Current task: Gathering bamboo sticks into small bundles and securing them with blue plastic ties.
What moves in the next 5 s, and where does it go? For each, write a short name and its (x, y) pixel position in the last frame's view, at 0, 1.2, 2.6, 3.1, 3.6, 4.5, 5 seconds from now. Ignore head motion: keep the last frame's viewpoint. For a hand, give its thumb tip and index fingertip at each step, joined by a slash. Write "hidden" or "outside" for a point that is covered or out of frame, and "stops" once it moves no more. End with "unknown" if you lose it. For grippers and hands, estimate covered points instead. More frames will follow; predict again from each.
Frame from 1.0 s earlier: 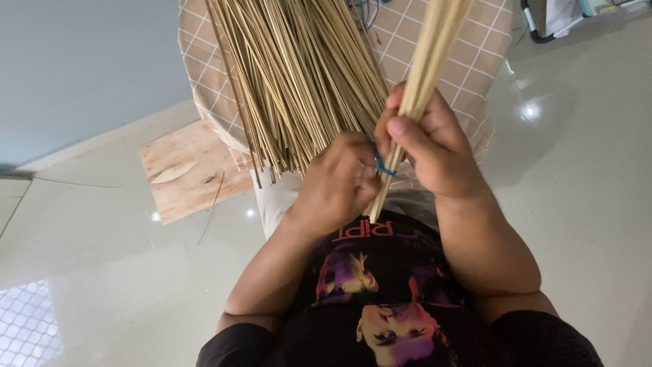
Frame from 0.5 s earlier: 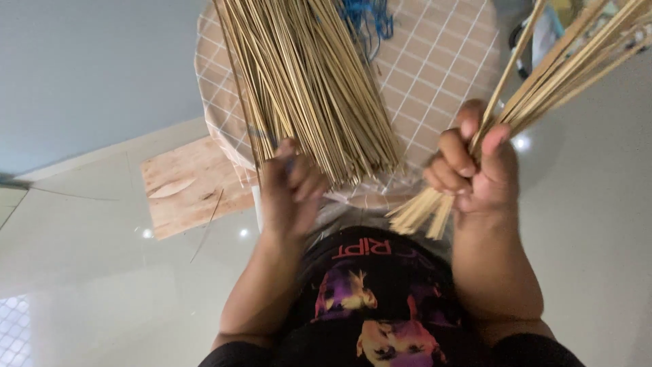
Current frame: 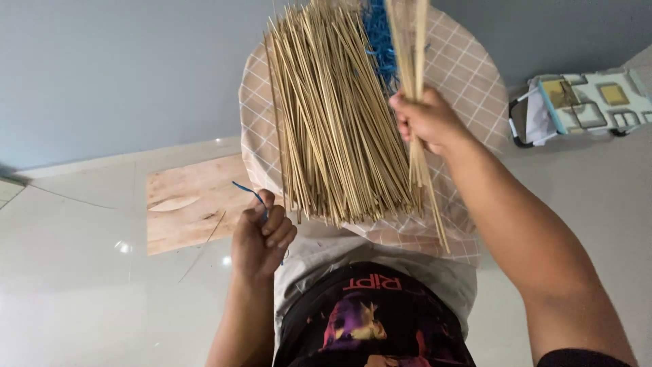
small bundle of bamboo sticks: (413, 97) (532, 82) hidden hidden hidden hidden hidden
left hand: (261, 210)/(263, 205) (265, 211)/(269, 209) (271, 183)/(273, 175) (395, 7)/(391, 1) (350, 6)/(345, 11) (280, 167)/(280, 172) (282, 167)/(278, 168)
right hand: (397, 96)/(400, 99) (498, 94)/(494, 109) (430, 109)/(423, 117) (439, 118)/(431, 120) (436, 115)/(428, 116) (441, 114)/(433, 118) (437, 117)/(431, 122)

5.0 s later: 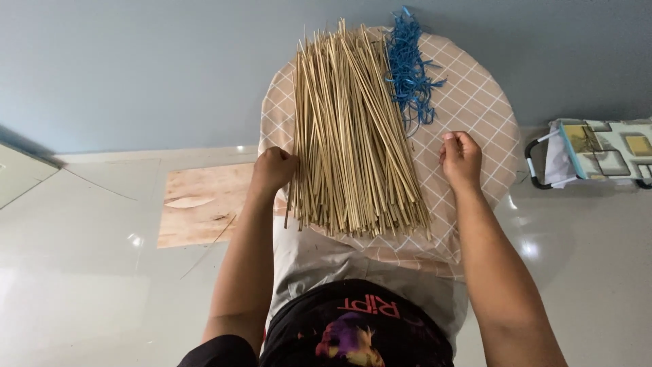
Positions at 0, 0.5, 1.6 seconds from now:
left hand: (293, 164)/(290, 166) (293, 165)/(289, 163) (355, 225)/(360, 227)
right hand: (448, 135)/(442, 140) (449, 139)/(442, 143) (446, 194)/(419, 176)

